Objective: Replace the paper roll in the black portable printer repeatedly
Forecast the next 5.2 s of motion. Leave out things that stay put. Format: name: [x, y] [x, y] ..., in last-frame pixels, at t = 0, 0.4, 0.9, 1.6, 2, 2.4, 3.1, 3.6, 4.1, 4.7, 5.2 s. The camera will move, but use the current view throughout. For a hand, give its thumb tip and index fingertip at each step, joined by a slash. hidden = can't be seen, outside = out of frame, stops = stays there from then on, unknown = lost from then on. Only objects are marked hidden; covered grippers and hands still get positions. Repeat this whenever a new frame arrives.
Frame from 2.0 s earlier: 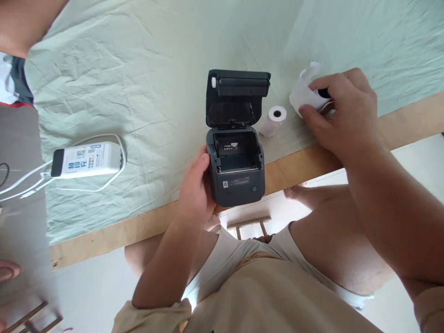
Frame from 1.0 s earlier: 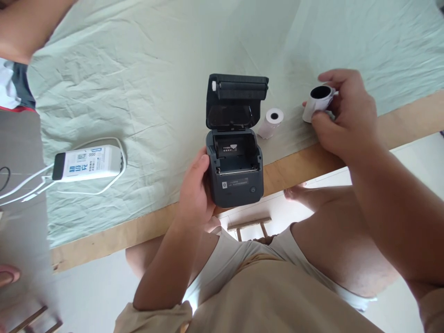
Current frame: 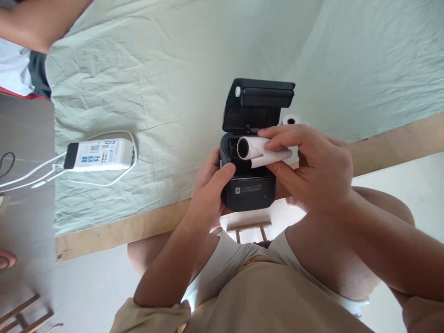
thin paper roll with wide black core: [262, 150] [258, 167] [252, 176] [251, 188] [252, 187] [252, 186] [248, 188] [250, 169] [399, 85] [383, 92] [335, 103]
left hand: [240, 158]/[236, 152] [239, 157]/[235, 155] [257, 179]/[238, 150] [258, 173]/[237, 152] [250, 159]/[238, 149] [238, 148]/[238, 152] [221, 148]/[229, 158] [246, 155]/[238, 152] [238, 155]/[235, 150] stops
right hand: [273, 156]/[261, 160] [269, 169]/[265, 181] [291, 153]/[292, 118] [289, 149]/[291, 130] [260, 161]/[290, 166] [262, 160]/[285, 166] [257, 178]/[288, 165] [262, 152]/[264, 159] [355, 84]/[371, 60] [337, 100]/[368, 94] [323, 120]/[326, 93]

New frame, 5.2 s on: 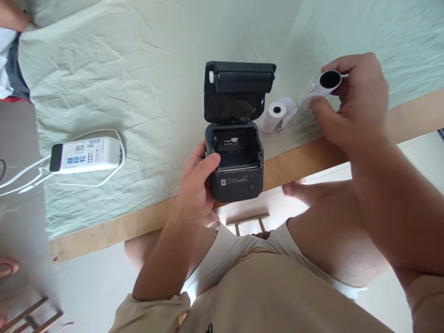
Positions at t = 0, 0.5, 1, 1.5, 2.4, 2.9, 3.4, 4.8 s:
thin paper roll with wide black core: [322, 88] [272, 89] stops
thicker paper roll with narrow core: [274, 116] [274, 116] [276, 119] [294, 101] [244, 158] [241, 166] [242, 169] [246, 186]
left hand: [222, 146]/[223, 145] [221, 144]/[222, 143] [222, 145]/[223, 147] [223, 144]/[223, 148] [234, 151]/[227, 145] [239, 169]/[221, 138] [242, 176]/[217, 133] [214, 143]/[228, 136]
right hand: [311, 107]/[312, 78] [308, 116]/[298, 90] [262, 132]/[265, 103] [283, 117]/[286, 91] [248, 159]/[251, 170] [256, 168]/[261, 168] [267, 135]/[280, 89] [250, 166]/[240, 132]

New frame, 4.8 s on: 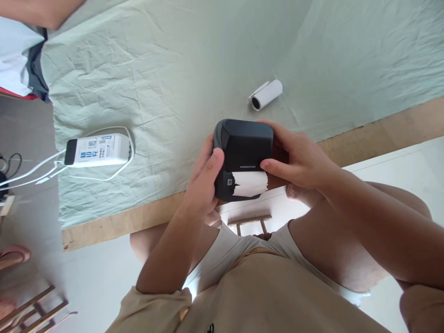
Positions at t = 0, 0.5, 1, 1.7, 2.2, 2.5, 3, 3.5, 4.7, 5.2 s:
black portable printer: [243, 159] [239, 158] [240, 158] [243, 158] [241, 159] [241, 159] [241, 159] [233, 157] stops
thicker paper roll with narrow core: [250, 183] [244, 182] [277, 151] [362, 72] [317, 110] [306, 112] [305, 110] [305, 107] [308, 106] [329, 78]
left hand: [220, 140]/[234, 135] [204, 137]/[228, 149] unknown
right hand: [255, 165]/[245, 131] [254, 174]/[247, 122] [270, 130]/[285, 138] [316, 100]/[311, 75] [295, 120]/[300, 111] [294, 125]/[294, 104] [293, 124]/[290, 91] [298, 108]/[293, 61] [300, 120]/[298, 95] [322, 95]/[329, 50]

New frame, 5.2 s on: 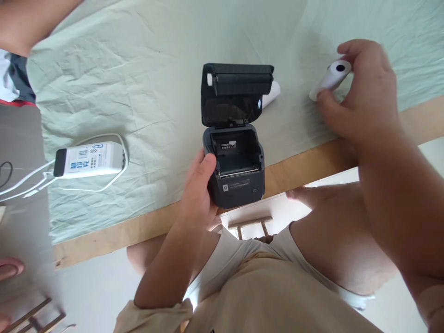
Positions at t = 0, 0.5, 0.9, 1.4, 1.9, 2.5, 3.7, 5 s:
thin paper roll with wide black core: [271, 93] [270, 108] [287, 126] [298, 131] [290, 131] [275, 140] [243, 174] [248, 188]
left hand: [218, 144]/[226, 149] [215, 145]/[226, 151] [212, 146]/[226, 150] [217, 143]/[229, 150] [214, 144]/[228, 150] [229, 148]/[232, 149] [248, 173]/[223, 144] [239, 157]/[231, 145]
right hand: [322, 97]/[329, 51] [271, 113]/[256, 108] [282, 137]/[270, 119] [284, 144]/[282, 127] [286, 145]/[272, 117] [276, 151]/[267, 130] [280, 152]/[292, 95] [252, 171]/[245, 123]

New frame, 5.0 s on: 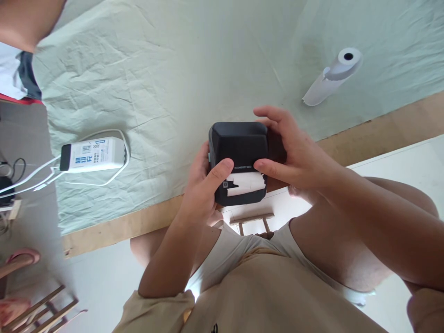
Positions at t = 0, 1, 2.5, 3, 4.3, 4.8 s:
thin paper roll with wide black core: [245, 182] [244, 181] [340, 82] [307, 120] [291, 115] [291, 115]
thicker paper roll with narrow core: [333, 77] [333, 77] [333, 77] [333, 77] [337, 89] [337, 91]
left hand: [235, 151]/[229, 140] [214, 135]/[225, 149] [197, 132]/[219, 145] [178, 141]/[220, 140] [192, 129]/[221, 141] [219, 138]/[225, 143]
right hand: [250, 166]/[243, 116] [250, 162]/[242, 125] [292, 122]/[295, 84] [277, 131]/[293, 120] [315, 108]/[324, 74] [320, 114]/[327, 69]

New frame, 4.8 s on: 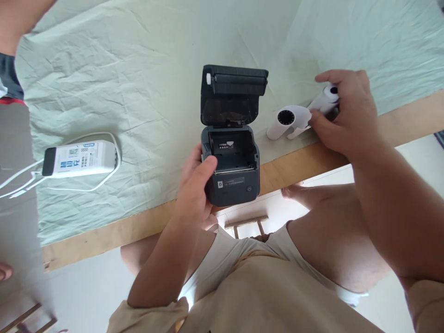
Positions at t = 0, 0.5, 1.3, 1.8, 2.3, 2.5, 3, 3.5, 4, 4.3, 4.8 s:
thicker paper roll with narrow core: [325, 100] [300, 119] [231, 175] [238, 187] [237, 191] [239, 192] [243, 195] [245, 188] [235, 191] [230, 170] [355, 94]
left hand: [215, 142]/[220, 147] [223, 151]/[220, 147] [241, 176]/[221, 147] [238, 172]/[215, 141] [232, 157]/[225, 146] [229, 154]/[225, 150] [229, 152]/[229, 152] [209, 141]/[227, 148] [212, 144]/[218, 153] [216, 145]/[226, 149] [213, 146]/[224, 151]

